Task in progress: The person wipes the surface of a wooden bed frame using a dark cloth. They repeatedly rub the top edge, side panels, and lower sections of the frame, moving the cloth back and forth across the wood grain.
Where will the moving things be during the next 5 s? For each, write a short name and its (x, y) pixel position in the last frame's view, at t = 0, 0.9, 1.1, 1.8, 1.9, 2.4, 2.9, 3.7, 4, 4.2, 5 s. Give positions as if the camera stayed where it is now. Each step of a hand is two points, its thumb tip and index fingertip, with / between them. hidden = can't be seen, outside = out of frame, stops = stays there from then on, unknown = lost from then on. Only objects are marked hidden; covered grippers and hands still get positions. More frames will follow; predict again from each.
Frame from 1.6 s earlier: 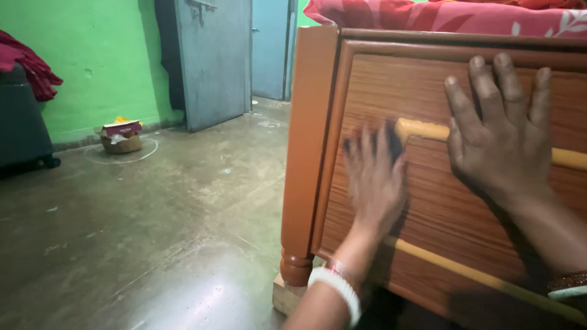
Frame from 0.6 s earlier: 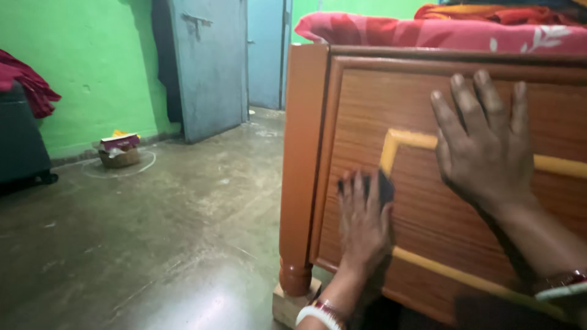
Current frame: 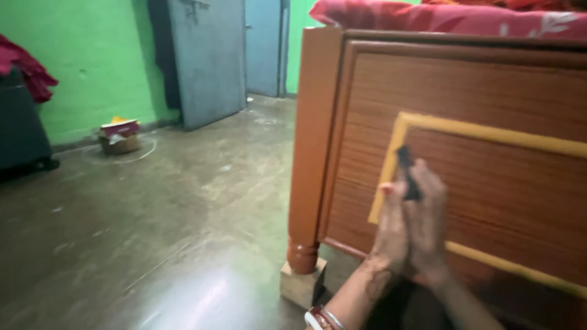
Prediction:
dark cloth: (408, 174) (493, 245) (484, 259) (356, 239) (365, 243) (436, 279) (374, 254) (451, 277) (508, 292) outside outside
left hand: (390, 185)/(416, 172) (410, 232)/(367, 193) (410, 242)/(374, 195) (366, 265)/(335, 230) (376, 273)/(347, 236) (396, 282)/(371, 245) (393, 285)/(367, 245) (441, 297)/(406, 262) (490, 315)/(499, 268) (528, 325)/(558, 273) (480, 281)/(549, 271)
right hand: (407, 200)/(412, 169) (483, 269)/(482, 247) (472, 283)/(468, 259) (346, 269)/(338, 240) (362, 264)/(353, 243) (438, 295)/(431, 283) (370, 273)/(368, 253) (452, 288)/(450, 280) (512, 307)/(510, 299) outside outside

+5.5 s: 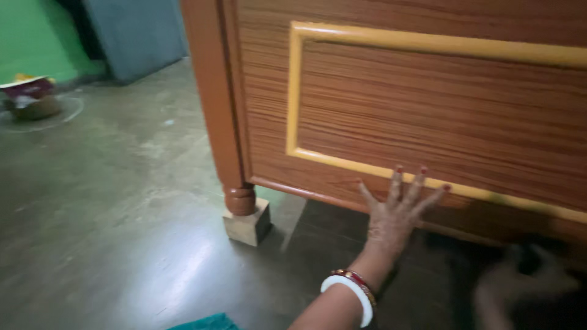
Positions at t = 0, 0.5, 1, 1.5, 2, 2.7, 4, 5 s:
dark cloth: (528, 257) (511, 252) (480, 241) (386, 219) (277, 184) (235, 165) outside outside
left hand: (403, 201)/(449, 185) (397, 202)/(446, 182) (388, 202)/(437, 189) (318, 226)/(315, 186) (255, 179)/(240, 154) (222, 173)/(215, 152) (274, 123)/(217, 55) (287, 37)/outside
right hand: (512, 251)/(529, 251) (495, 243)/(508, 243) (458, 238)/(471, 229) (390, 232)/(388, 219) (274, 197)/(276, 185) (242, 174)/(235, 162) (243, 20)/(229, 4) outside

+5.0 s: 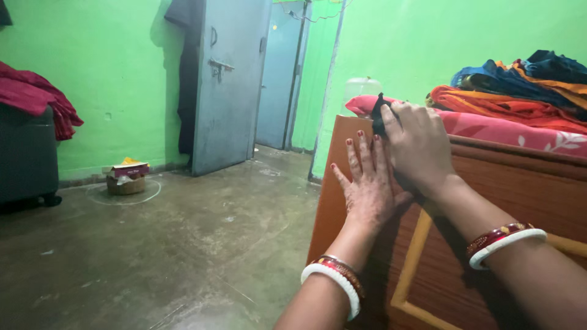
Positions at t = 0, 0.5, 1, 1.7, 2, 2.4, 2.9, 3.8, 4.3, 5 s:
dark cloth: (381, 114) (431, 123) (403, 121) outside outside outside outside outside outside outside
left hand: (416, 200)/(372, 139) (409, 196)/(374, 139) (402, 163)/(381, 131) (532, 166)/(495, 144) (528, 160)/(493, 135) (524, 141)/(495, 142) (527, 150)/(494, 141) (526, 141)/(502, 139) (516, 145)/(495, 138) (515, 144)/(496, 139)
right hand: (386, 134)/(385, 103) (429, 135)/(438, 135) (399, 132)/(415, 123) outside (499, 139)/(510, 140) outside (516, 147)/(521, 147) outside (512, 147)/(516, 137) outside

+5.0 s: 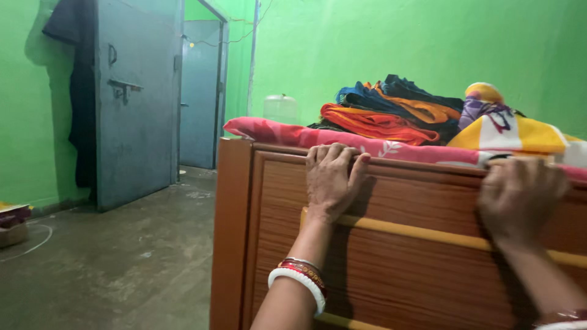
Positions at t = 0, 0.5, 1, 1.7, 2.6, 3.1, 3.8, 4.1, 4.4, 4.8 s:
dark cloth: (495, 161) (502, 163) (509, 164) hidden (396, 155) (495, 211) (361, 203) (460, 215) (392, 186) (393, 178)
left hand: (367, 157)/(358, 153) (366, 159)/(354, 152) (370, 158)/(358, 149) (302, 161)/(286, 135) (376, 177)/(358, 149) (366, 168)/(360, 150) (366, 171)/(360, 153) (375, 172)/(360, 152) (373, 172)/(359, 150) (368, 170)/(359, 151)
right hand: (503, 173)/(507, 183) (354, 158)/(357, 148) (513, 172)/(505, 168) (309, 148)/(317, 144) (394, 166)/(398, 158) (481, 229)/(484, 217) (349, 228)/(341, 212) (450, 244)/(449, 230) (383, 224)/(380, 200) (390, 216)/(384, 184)

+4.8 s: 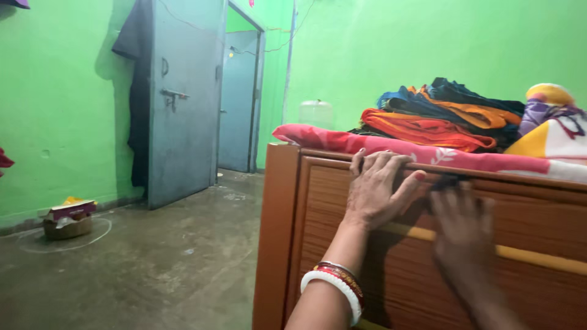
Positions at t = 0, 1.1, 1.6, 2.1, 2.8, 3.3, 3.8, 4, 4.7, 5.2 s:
dark cloth: (445, 185) outside (540, 166) (484, 161) (527, 166) hidden hidden hidden hidden hidden
left hand: (421, 177)/(409, 157) (415, 167)/(410, 159) (416, 168)/(408, 159) (412, 167)/(408, 160) (413, 168)/(407, 160) (414, 171)/(406, 159) (418, 171)/(410, 161) (416, 180)/(405, 157) (314, 159)/(292, 139) (357, 166)/(340, 148)
right hand: (442, 225)/(435, 192) outside (477, 165)/(478, 166) (477, 175)/(484, 174) (532, 175)/(536, 182) (462, 173)/(464, 170) (541, 186)/(544, 190) (446, 168)/(453, 167) (301, 155)/(305, 144) (357, 165)/(360, 154)

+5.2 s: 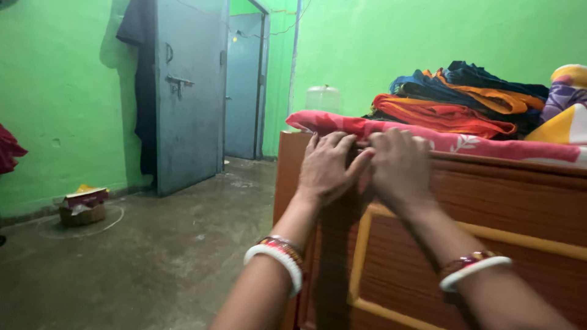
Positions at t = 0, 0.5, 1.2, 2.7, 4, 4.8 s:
dark cloth: hidden hidden (417, 147) hidden (320, 186) (313, 121)
left hand: (371, 154)/(353, 135) (389, 150)/(353, 135) (388, 146)/(358, 143) (398, 171)/(359, 136) (302, 185)/(299, 159) (289, 192)/(293, 172)
right hand: (370, 152)/(373, 141) (392, 147)/(412, 147) (405, 140)/(417, 146) (410, 144)/(422, 149) (304, 215)/(301, 186) (310, 153)/(305, 129)

